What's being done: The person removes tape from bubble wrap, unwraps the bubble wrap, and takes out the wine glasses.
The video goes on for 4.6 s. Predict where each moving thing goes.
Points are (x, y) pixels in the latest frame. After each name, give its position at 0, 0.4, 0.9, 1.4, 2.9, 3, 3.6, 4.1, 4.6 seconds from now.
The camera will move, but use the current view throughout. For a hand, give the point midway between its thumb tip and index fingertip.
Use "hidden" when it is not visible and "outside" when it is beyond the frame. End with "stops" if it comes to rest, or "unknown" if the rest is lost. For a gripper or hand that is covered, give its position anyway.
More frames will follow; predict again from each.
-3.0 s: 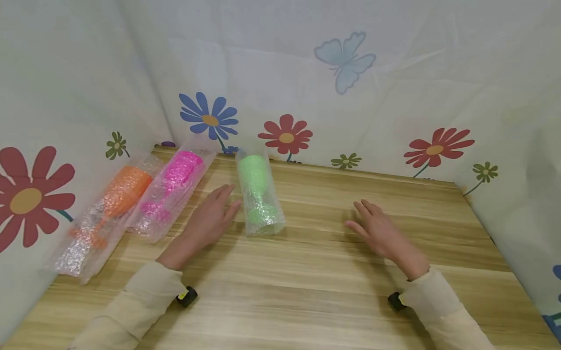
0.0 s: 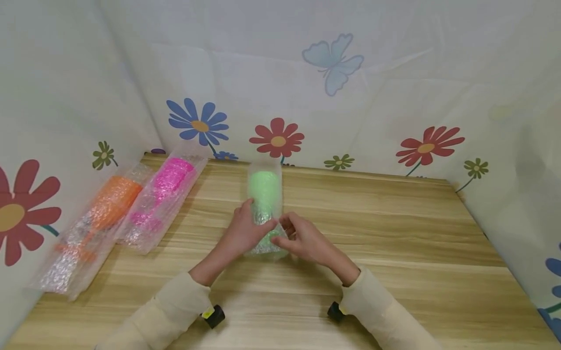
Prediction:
green wine glass in bubble wrap: (265, 207) (272, 214) (278, 218) (287, 222) (297, 235) stops
left hand: (258, 207) (264, 214) (272, 219) (281, 223) (287, 232) (288, 232) (289, 229) stops
right hand: (269, 230) (275, 237) (282, 244) (292, 249) (307, 255) (308, 253) (305, 244) (302, 242) (302, 241)

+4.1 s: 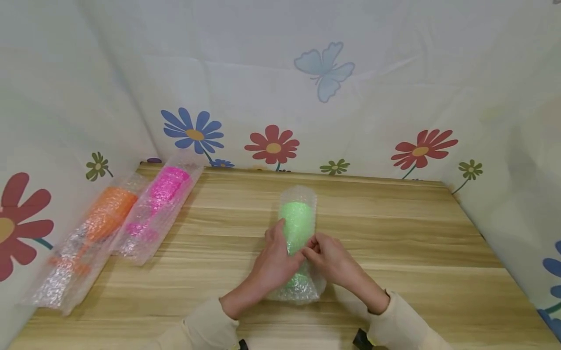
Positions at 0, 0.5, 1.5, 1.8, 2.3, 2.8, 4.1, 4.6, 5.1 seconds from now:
right hand: (300, 249) (299, 248) (298, 247) (299, 246) (297, 245) (295, 245) stops

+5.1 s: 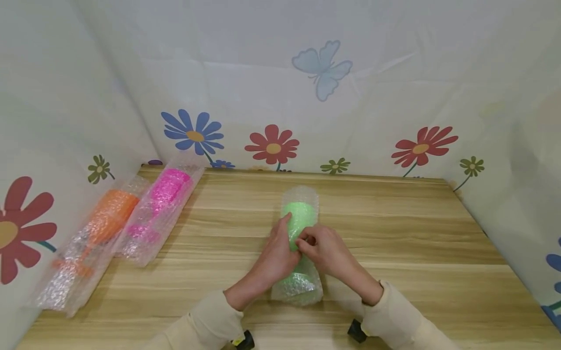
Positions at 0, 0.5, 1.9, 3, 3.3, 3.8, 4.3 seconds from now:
right hand: (292, 243) (300, 243) (305, 247) (308, 247) (311, 246) (319, 247) (327, 250)

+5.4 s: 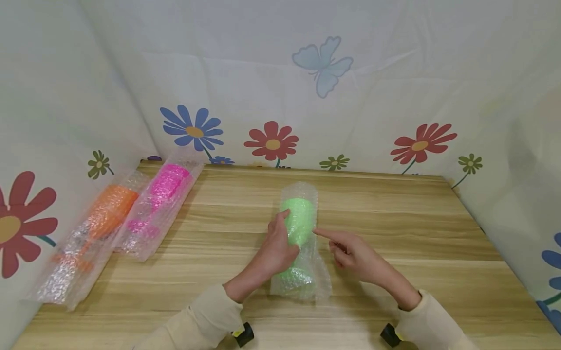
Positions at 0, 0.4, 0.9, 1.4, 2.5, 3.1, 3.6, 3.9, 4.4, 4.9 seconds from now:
left hand: (285, 228) (286, 228) (287, 228) (288, 228) (297, 221) stops
right hand: (317, 237) (319, 237) (318, 225) (313, 234) (312, 222) (314, 220) (312, 219) (312, 219) (309, 217) (305, 215)

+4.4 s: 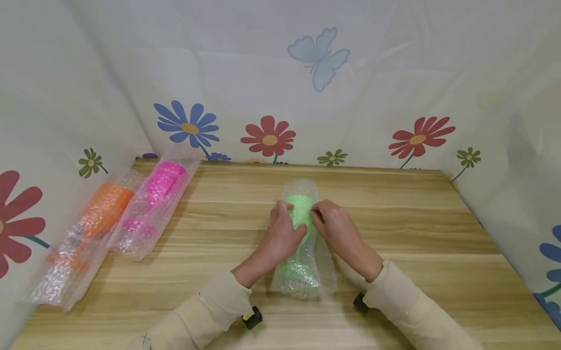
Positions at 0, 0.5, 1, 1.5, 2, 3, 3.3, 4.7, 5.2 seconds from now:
right hand: (307, 213) (303, 211) (306, 212) (302, 210) (300, 209) (300, 209) (305, 207) (306, 204) (311, 202)

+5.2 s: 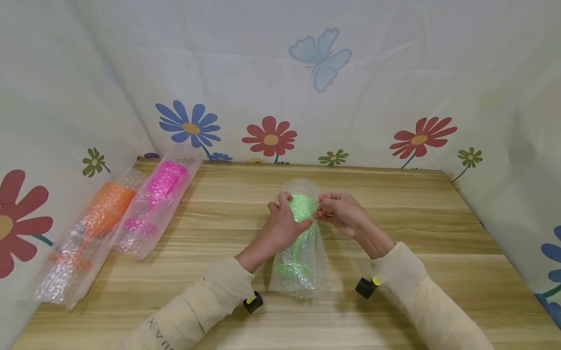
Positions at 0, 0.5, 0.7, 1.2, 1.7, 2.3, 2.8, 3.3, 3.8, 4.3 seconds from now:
right hand: (312, 202) (312, 200) (312, 200) (319, 200) (323, 201) (313, 207) (313, 207) (306, 212) stops

